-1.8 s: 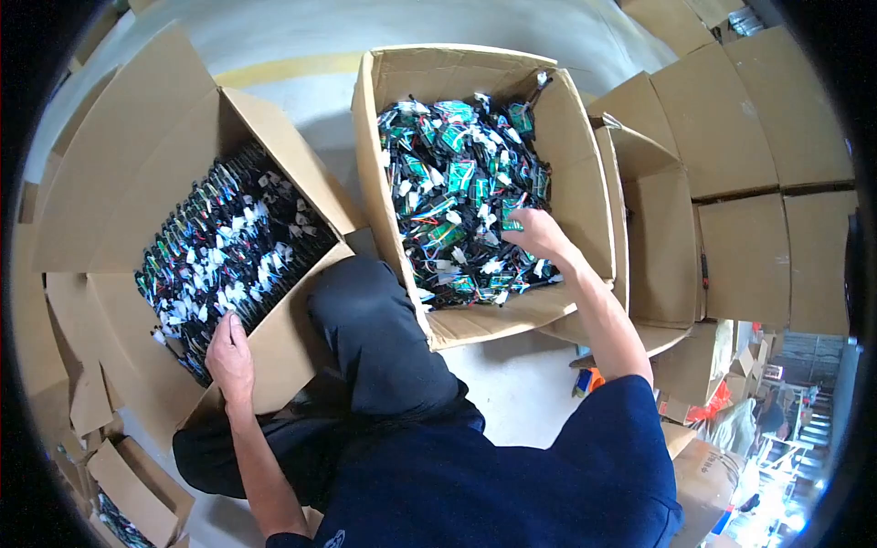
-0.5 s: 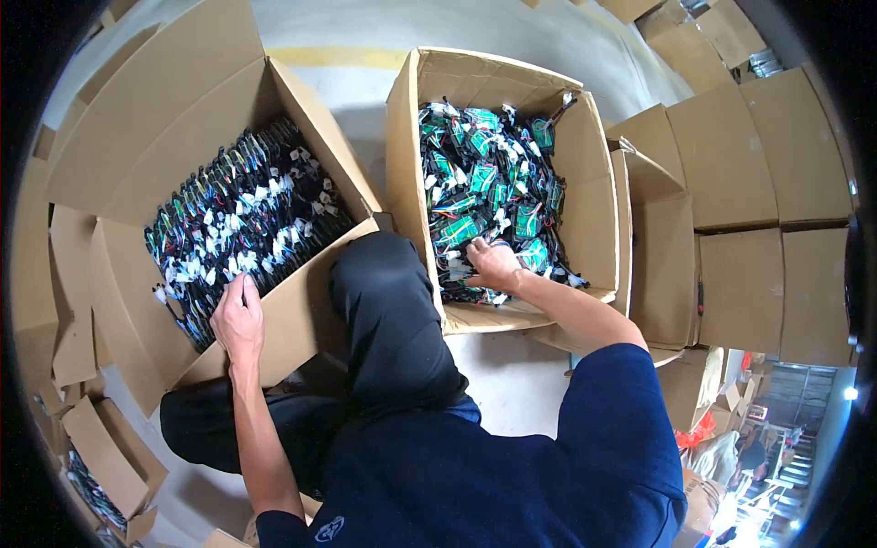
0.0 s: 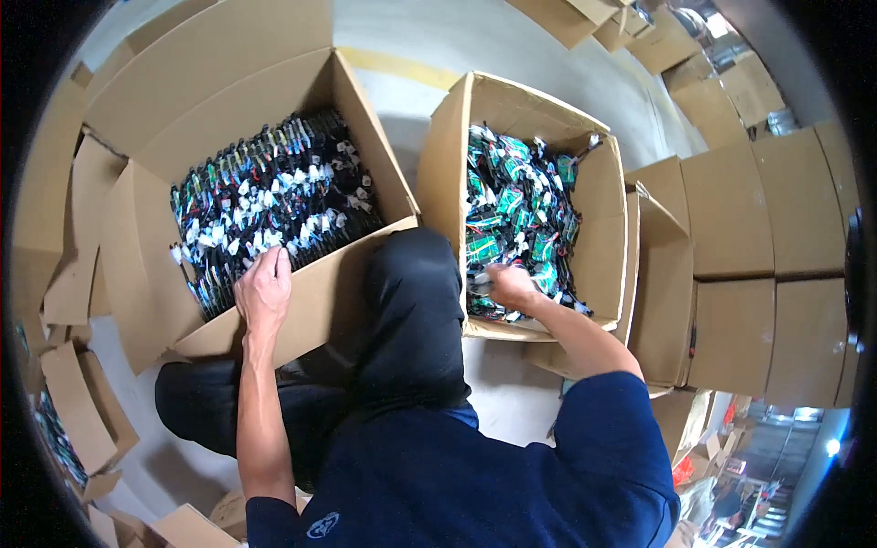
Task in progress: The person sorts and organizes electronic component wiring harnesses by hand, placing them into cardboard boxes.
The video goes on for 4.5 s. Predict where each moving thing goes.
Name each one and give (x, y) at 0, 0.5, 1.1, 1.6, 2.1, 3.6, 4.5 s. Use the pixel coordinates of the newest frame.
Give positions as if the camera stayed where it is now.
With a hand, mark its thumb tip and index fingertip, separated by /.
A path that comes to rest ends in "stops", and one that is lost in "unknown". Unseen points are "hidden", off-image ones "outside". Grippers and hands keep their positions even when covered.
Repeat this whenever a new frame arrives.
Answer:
bunch of green circuit boards with wiring harnesses: (482, 282) (637, 235) (403, 282) (310, 290) (295, 307) (278, 299) (284, 285)
left hand: (280, 254)/(276, 249) (277, 244)/(276, 239) (341, 224)/(389, 209) (265, 272)/(311, 251) (258, 286)/(285, 258) (237, 284)/(293, 250) (241, 282)/(299, 241)
right hand: (494, 287)/(495, 277) (677, 228)/(683, 226) (305, 187)/(328, 134) (367, 351)/(320, 330) (293, 305)/(299, 240) (439, 205)/(466, 159) (605, 178)/(606, 172)

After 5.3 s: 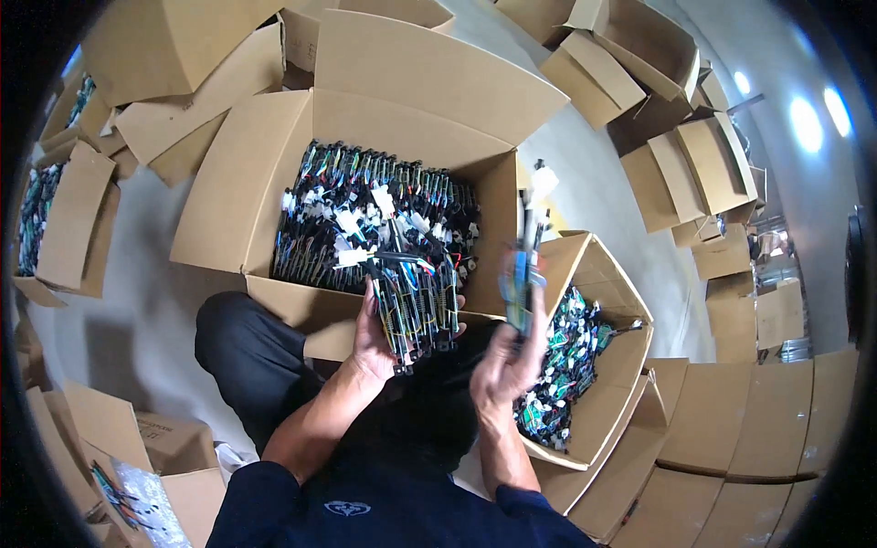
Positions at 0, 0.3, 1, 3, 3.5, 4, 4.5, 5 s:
bunch of green circuit boards with wiring harnesses: (414, 304) (411, 306) (403, 320) (349, 275) (348, 274) (343, 267) hidden hidden
green circuit board with wires and white connector: (521, 281) (459, 304) (445, 320) hidden hidden hidden hidden hidden
left hand: (367, 279)/(431, 270) (364, 276)/(405, 272) (375, 273)/(399, 288) (340, 284)/(340, 275) (354, 273)/(368, 251) (350, 264)/(366, 241) (368, 275)/(366, 267) (359, 258)/(352, 251)
right hand: (510, 322)/(541, 290) (450, 343)/(472, 306) (435, 336)/(438, 307) (356, 275)/(371, 276) (353, 283)/(366, 287) (352, 284)/(367, 282) (361, 256)/(374, 255) (564, 336)/(571, 324)

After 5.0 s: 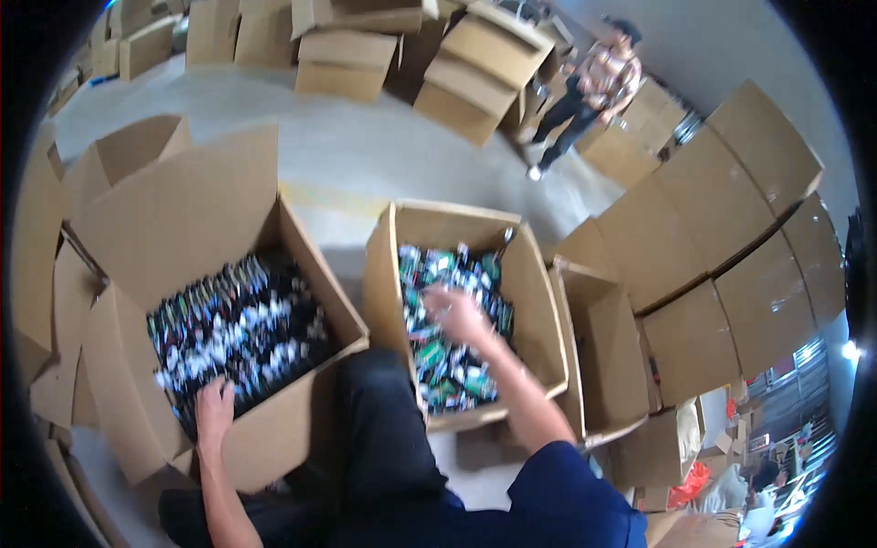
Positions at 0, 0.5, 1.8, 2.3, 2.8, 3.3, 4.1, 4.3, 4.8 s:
bunch of green circuit boards with wiring harnesses: hidden hidden hidden hidden hidden (466, 281) (514, 312) (509, 311) (482, 320)
right hand: (429, 309)/(428, 293) (447, 302)/(460, 292) (456, 293)/(473, 278) (451, 289)/(458, 277) (453, 285)/(461, 278) (465, 276)/(471, 279) (568, 269)/(555, 284) (553, 257)/(543, 276) (536, 252)/(534, 276)

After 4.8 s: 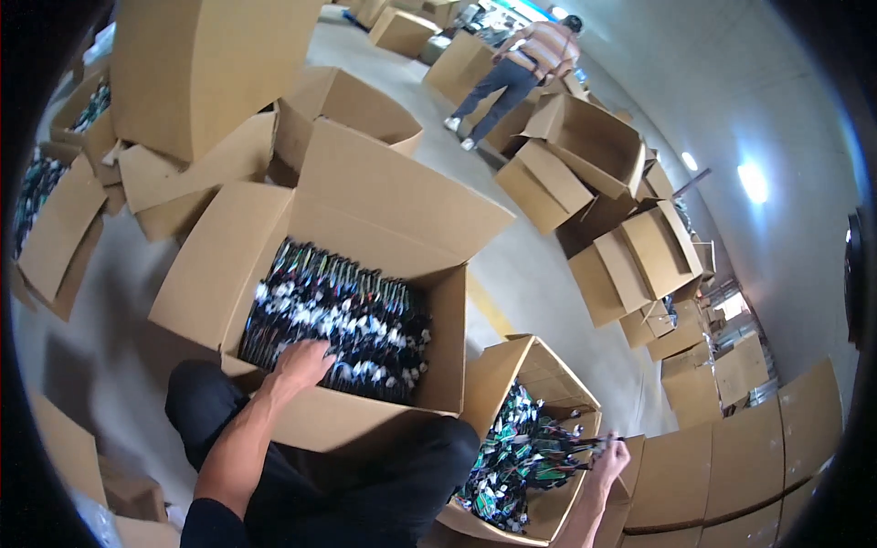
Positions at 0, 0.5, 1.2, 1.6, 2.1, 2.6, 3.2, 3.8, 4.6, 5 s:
bunch of green circuit boards with wiring harnesses: (548, 453) (581, 430) (491, 417) (404, 391) (367, 393) (364, 392) (352, 381) (348, 386) stops
left hand: (336, 355)/(326, 351) (340, 350)/(335, 338) (460, 418)/(488, 397) (363, 371)/(393, 366) (337, 373)/(366, 365) (334, 370)/(366, 364) (315, 358)/(349, 351) (313, 361)/(346, 357) (311, 367)/(345, 364) (314, 369)/(342, 365)
right hand: (617, 430)/(603, 445) (659, 399)/(641, 410) (525, 350)/(510, 374) (383, 264)/(374, 284) (324, 281)/(336, 289) (340, 293)/(369, 276) (490, 363)/(509, 353) (630, 284)/(639, 263) (605, 203)/(611, 189) (571, 152)/(578, 134)

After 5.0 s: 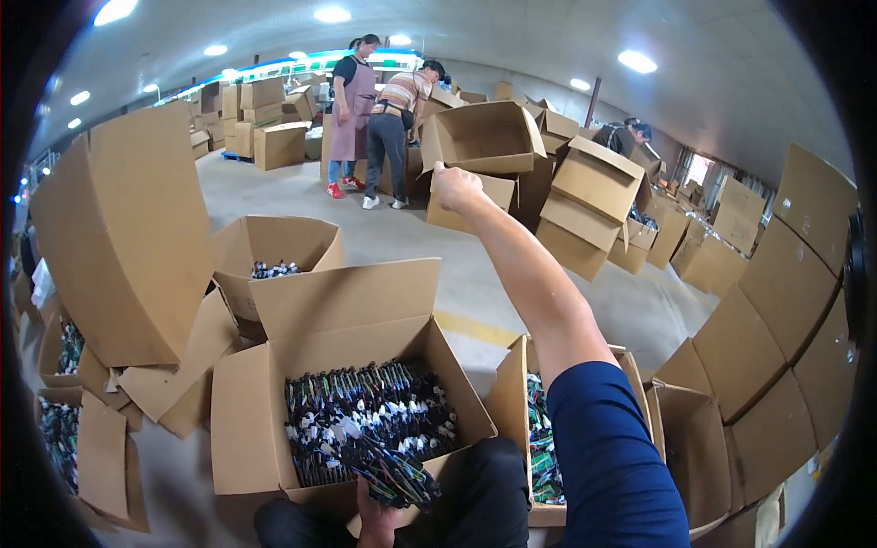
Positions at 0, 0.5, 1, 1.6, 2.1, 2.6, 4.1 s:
bunch of green circuit boards with wiring harnesses: (392, 473) (397, 475) (401, 475) (402, 478) (401, 476) (404, 476) (370, 480)
left hand: (356, 472)/(376, 457) (362, 474)/(381, 458) (365, 475)/(385, 460) (368, 476)/(390, 461) (369, 478)/(391, 462) (368, 479)/(390, 465) (337, 476)/(356, 466)
right hand: (444, 190)/(442, 170) (424, 195)/(421, 173) (426, 193)/(423, 175) (427, 194)/(422, 173) (425, 190)/(418, 166) (427, 318)/(424, 311) (439, 455)/(450, 439)

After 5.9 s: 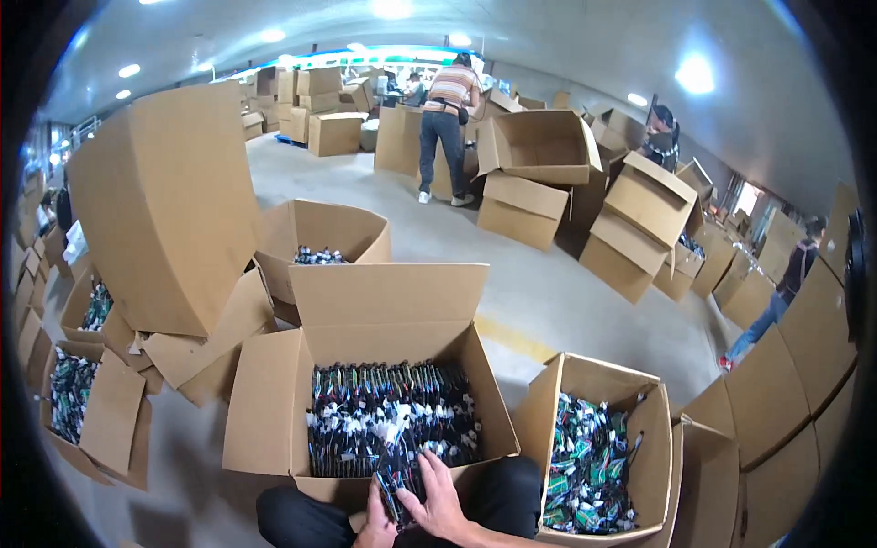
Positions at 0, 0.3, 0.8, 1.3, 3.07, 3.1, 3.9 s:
bunch of green circuit boards with wiring harnesses: (400, 481) (403, 480) (398, 484) (389, 488) (407, 469) (406, 469) (379, 470)
left hand: (368, 478)/(394, 471) (372, 475)/(399, 465) (365, 480)/(402, 471) (355, 483)/(392, 471) (366, 465)/(406, 454) (366, 459)/(407, 449) (364, 456)/(393, 442)
right hand: (400, 492)/(423, 457) (395, 498)/(424, 458) (388, 504)/(418, 465) (382, 505)/(411, 466) (407, 494)/(431, 452) (411, 493)/(436, 448) (587, 435)/(593, 424)

